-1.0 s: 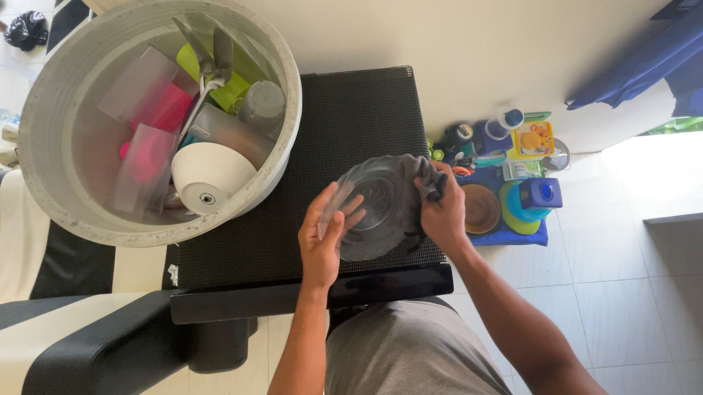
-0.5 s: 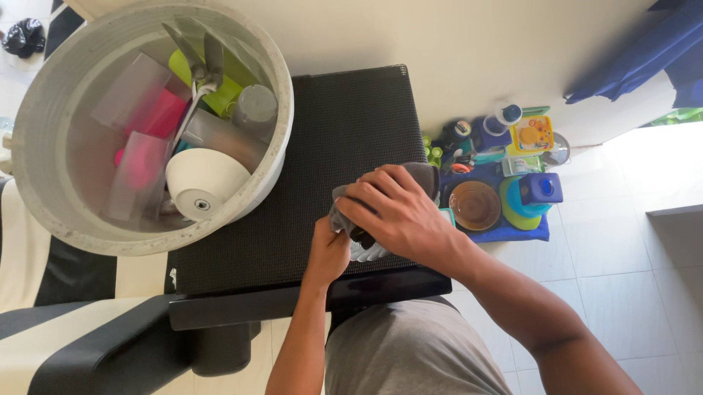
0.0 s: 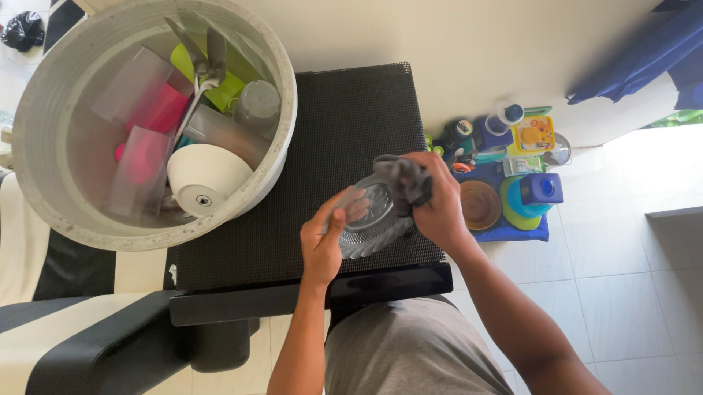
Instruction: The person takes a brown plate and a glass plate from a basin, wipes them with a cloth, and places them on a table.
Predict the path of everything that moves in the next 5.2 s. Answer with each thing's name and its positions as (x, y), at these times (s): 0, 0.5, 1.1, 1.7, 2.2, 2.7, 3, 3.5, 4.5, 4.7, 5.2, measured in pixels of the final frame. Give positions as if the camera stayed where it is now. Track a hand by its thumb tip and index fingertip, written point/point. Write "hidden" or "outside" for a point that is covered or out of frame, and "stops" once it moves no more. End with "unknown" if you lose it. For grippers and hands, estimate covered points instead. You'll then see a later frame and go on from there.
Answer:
clear glass plate: (376, 214) (380, 205) (370, 219) (362, 180) (337, 184) (387, 186) (442, 185) (523, 193) (663, 238) (643, 221) (518, 207)
grey cloth: (404, 181) (422, 182) (367, 206) (396, 200) (379, 211) (386, 208) (377, 206) stops
left hand: (343, 212)/(356, 190) (335, 210)/(345, 183) (357, 209)/(364, 198) (319, 205)/(331, 181) (285, 219)/(290, 191) (329, 208)/(334, 185) (388, 203)/(385, 185) (459, 208)/(445, 189) (585, 265)/(565, 240) (568, 246)/(551, 227) (480, 242)/(475, 239)
right hand: (402, 184)/(403, 161) (423, 170)/(426, 157) (377, 216)/(363, 188) (407, 192)/(405, 183) (386, 182)/(375, 177) (422, 186)/(418, 164) (501, 173)/(467, 173) (546, 207)/(524, 187) (657, 265)/(644, 241) (639, 240)/(621, 233) (522, 230)/(514, 231)

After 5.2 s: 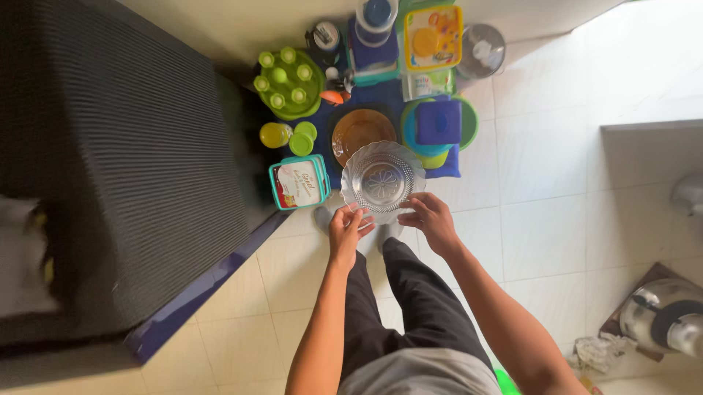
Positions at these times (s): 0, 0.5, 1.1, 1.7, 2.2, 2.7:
clear glass plate: (382, 182) (361, 157) (358, 146) stops
left hand: (359, 211)/(359, 204) (351, 197)/(351, 196) (347, 183)/(345, 187) (352, 189)/(348, 191) (361, 217)/(353, 199) (256, 319)/(231, 273)
right hand: (414, 198)/(408, 197) (388, 183)/(386, 185) (382, 167)/(384, 176) (385, 177)/(387, 184) (405, 194)/(416, 170) (405, 272)/(425, 219)

